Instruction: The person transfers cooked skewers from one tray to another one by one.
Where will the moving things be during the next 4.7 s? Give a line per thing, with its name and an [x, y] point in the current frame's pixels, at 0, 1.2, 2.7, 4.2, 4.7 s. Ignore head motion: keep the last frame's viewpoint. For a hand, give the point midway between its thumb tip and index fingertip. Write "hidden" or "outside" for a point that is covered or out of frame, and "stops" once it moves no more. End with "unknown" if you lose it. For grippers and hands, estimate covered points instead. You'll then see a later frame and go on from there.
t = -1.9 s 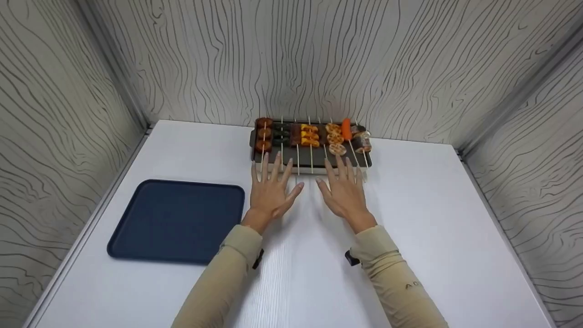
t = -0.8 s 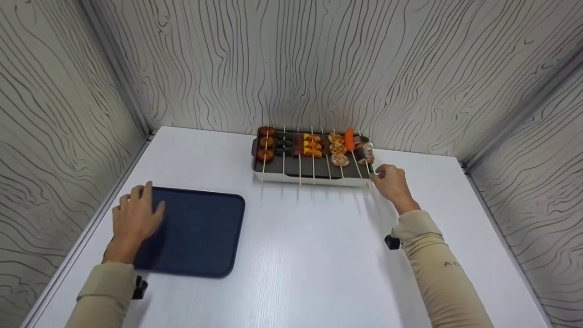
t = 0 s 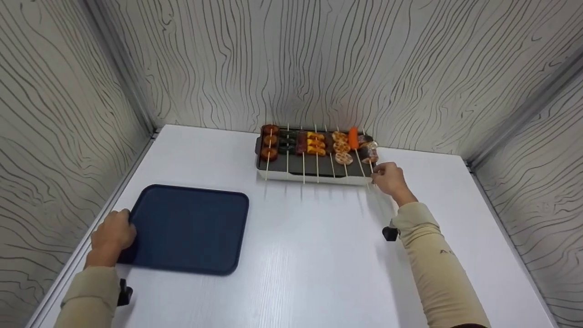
dark blue tray: [187, 229] hidden [270, 237] [298, 237] [303, 233]
silver and black fish skewer: [368, 151] [379, 150] [378, 170] [349, 221] [351, 218]
right hand: [378, 181] [389, 186] [385, 216] [360, 268] [363, 265]

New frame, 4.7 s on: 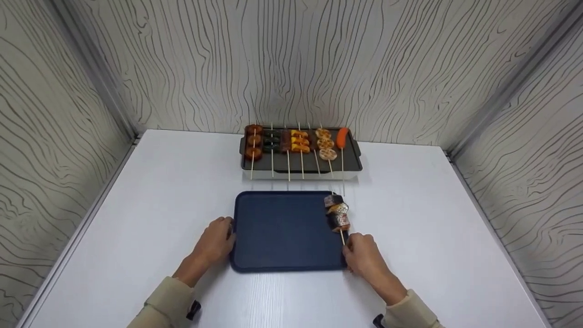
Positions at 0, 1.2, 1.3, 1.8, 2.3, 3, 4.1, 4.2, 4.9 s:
orange sausage skewer: [342, 139] [341, 139] [341, 139] [341, 139] [352, 138] [361, 135] [351, 168] [348, 175] [329, 201]
right hand: [351, 257] [354, 184] [351, 184] [348, 185] [357, 186] [370, 195] [371, 243] [370, 249] [354, 270]

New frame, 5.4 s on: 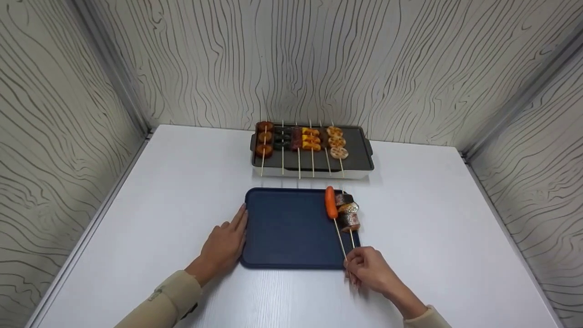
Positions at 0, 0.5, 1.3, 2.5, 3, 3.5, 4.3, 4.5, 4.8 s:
lotus root slice skewer: [337, 143] [337, 143] [337, 143] [337, 143] [337, 143] [339, 141] [349, 133] stops
right hand: [351, 273] [348, 272] [354, 255] [362, 175] [351, 174] [352, 174] [360, 178] [362, 180] [364, 185]

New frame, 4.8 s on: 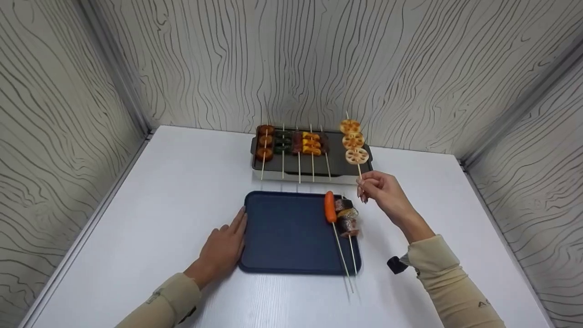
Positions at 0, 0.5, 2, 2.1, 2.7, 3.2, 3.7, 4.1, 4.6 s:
lotus root slice skewer: [353, 142] [354, 159] [325, 218] [323, 218] stops
right hand: [364, 191] [368, 211] [339, 268] [337, 269] [332, 271] [343, 246] [367, 201] [369, 177] [354, 173]

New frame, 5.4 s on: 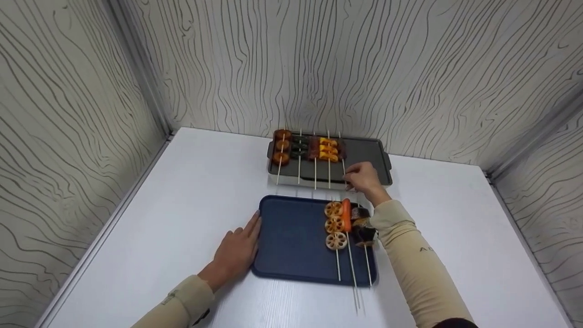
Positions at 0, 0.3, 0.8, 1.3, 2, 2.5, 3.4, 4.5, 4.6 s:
brown meat skewer: [342, 149] [342, 150] [345, 149] [359, 142] [368, 153] [356, 180] [326, 218] [320, 223] [320, 223]
right hand: [351, 182] [353, 181] [358, 183] [364, 189] [373, 209] [364, 236] [338, 272] [330, 274] [330, 274]

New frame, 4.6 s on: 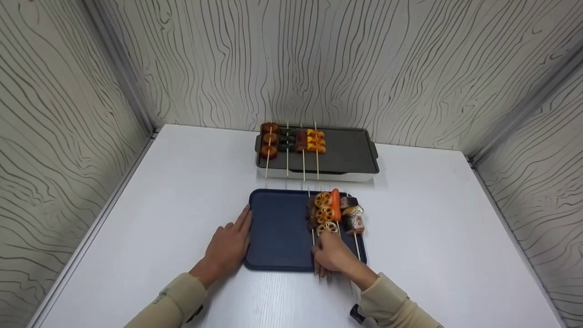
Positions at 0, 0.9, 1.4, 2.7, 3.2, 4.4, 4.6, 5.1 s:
yellow pieces skewer: [316, 141] [316, 141] [316, 141] [318, 142] [330, 138] [358, 180] [348, 192] [324, 206]
right hand: [322, 262] [353, 201] [349, 177] [330, 178] [343, 183] [368, 238] [360, 251] [336, 261]

